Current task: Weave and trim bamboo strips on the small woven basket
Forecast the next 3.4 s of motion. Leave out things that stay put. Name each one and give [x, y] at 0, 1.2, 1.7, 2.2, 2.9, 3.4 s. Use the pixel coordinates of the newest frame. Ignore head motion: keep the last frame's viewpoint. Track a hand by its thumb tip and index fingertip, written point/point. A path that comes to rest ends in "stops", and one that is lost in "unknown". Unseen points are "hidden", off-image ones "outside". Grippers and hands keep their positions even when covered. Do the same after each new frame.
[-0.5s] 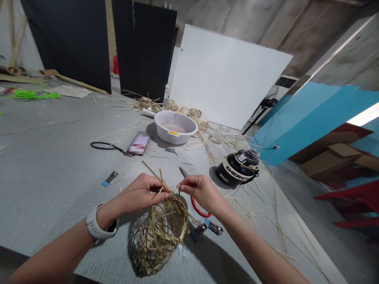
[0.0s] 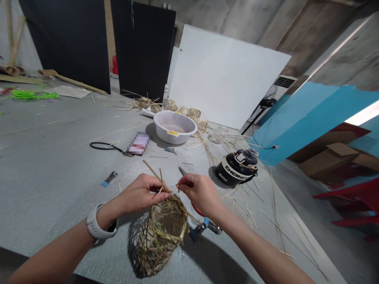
right hand: [180, 186]/[177, 188] [179, 188]/[180, 183] [178, 190]/[178, 183] [177, 195]/[175, 186] [175, 199]/[172, 190] [177, 202]/[172, 196]

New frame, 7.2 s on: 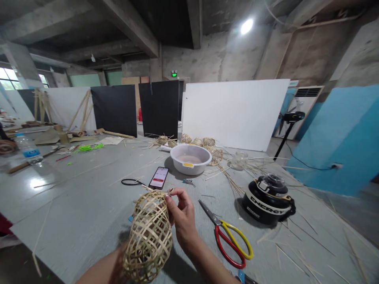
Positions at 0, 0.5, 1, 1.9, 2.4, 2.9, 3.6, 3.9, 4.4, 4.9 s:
small woven bamboo basket: [149, 235] [151, 235] [160, 232] [173, 227] [176, 227] [174, 229] [173, 227] [172, 229] [171, 238] [177, 246]
right hand: [168, 196]/[170, 196] [173, 192]/[176, 189] [185, 189]/[182, 174] [181, 210]/[179, 210] [183, 202]/[172, 197] unknown

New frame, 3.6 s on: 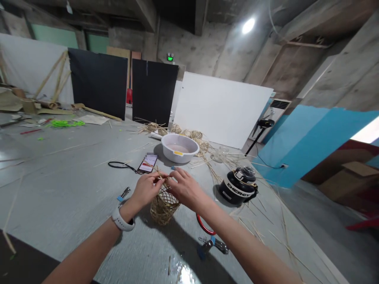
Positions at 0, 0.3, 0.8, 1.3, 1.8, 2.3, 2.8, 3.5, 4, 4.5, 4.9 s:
small woven bamboo basket: [164, 204] [164, 206] [163, 213] [169, 218] [173, 226] [175, 226] [181, 224] [186, 217] [186, 220] [186, 228] [189, 234]
left hand: [163, 178]/[168, 178] [166, 179]/[169, 181] [170, 182]/[170, 180] [171, 188]/[172, 186] [173, 199]/[178, 196] [178, 201]/[180, 206] [178, 205]/[183, 203] [191, 200]/[196, 195] [189, 201]/[195, 203] [187, 202]/[190, 208] [184, 194]/[186, 211]
right hand: [168, 189]/[168, 184] [169, 191]/[169, 193] [171, 195]/[173, 200] [176, 193]/[178, 197] [180, 193]/[179, 196] [181, 195]/[183, 200] [188, 191]/[189, 195] [193, 192]/[191, 195] [196, 194]/[194, 197] [191, 194]/[192, 198] [191, 198]/[192, 202]

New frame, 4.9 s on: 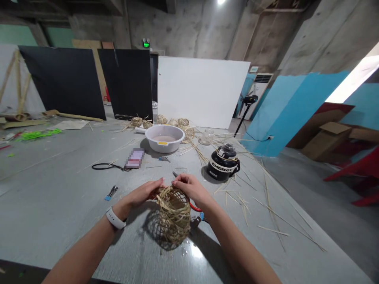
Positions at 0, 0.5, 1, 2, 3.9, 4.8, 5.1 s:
small woven bamboo basket: [174, 215] [172, 192] [161, 184] [151, 181] [154, 182] [157, 191] [159, 191]
scissors with red and yellow handles: [193, 204] [193, 204] [193, 204] [189, 188] [173, 186] [178, 181] [180, 182]
left hand: [165, 180]/[171, 195] [171, 210]/[174, 179] unknown
right hand: [173, 183]/[175, 186] [181, 167]/[180, 166] [172, 182]/[169, 168] [195, 196]/[195, 189] [172, 189]/[180, 191] [178, 186]/[185, 182] [179, 185]/[186, 183]

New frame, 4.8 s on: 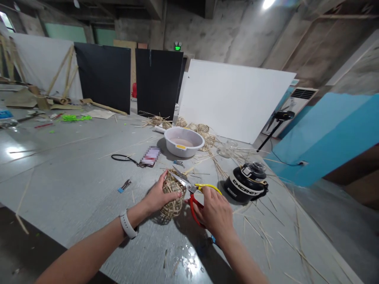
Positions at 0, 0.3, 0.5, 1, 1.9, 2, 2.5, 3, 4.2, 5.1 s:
small woven bamboo basket: [170, 197] [171, 197] [173, 197] [169, 181] [176, 200] [176, 201] [178, 201] [177, 197] [181, 203] [181, 205]
scissors with red and yellow handles: [194, 192] [196, 193] [196, 194] [199, 191] [199, 192] [200, 193] [200, 198] [215, 198] stops
right hand: [193, 197]/[201, 195] [194, 197]/[203, 197] [194, 199]/[202, 199] [193, 198]/[203, 195] [194, 198]/[203, 195] [193, 199]/[203, 198] [194, 199]/[202, 202] [212, 193]/[215, 196] [189, 191]/[186, 195] [190, 191]/[185, 192]

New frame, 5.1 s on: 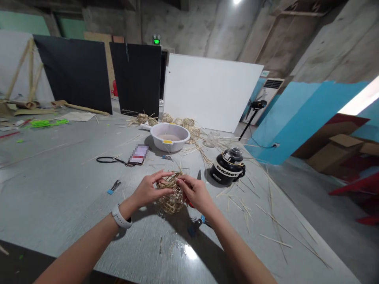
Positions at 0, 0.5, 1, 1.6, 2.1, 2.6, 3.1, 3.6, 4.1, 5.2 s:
small woven bamboo basket: [171, 194] [174, 194] [173, 186] [174, 198] [175, 206] [164, 193] [162, 190] [160, 189] [152, 183] [154, 188]
left hand: [174, 190]/[175, 174] [171, 191]/[179, 190] [179, 193]/[185, 190] [162, 180]/[154, 160] [180, 218]/[184, 184] [167, 197]/[168, 171] [166, 199]/[166, 170] [159, 193]/[164, 168] [154, 189]/[158, 164] [153, 196]/[162, 170]
right hand: [178, 180]/[173, 182] [183, 182]/[179, 181] [186, 183]/[182, 180] [202, 172]/[195, 178] [191, 172]/[189, 183] [202, 201]/[205, 200] [197, 190]/[203, 189] [196, 184]/[202, 187] [193, 190]/[201, 186] [190, 190]/[198, 187]

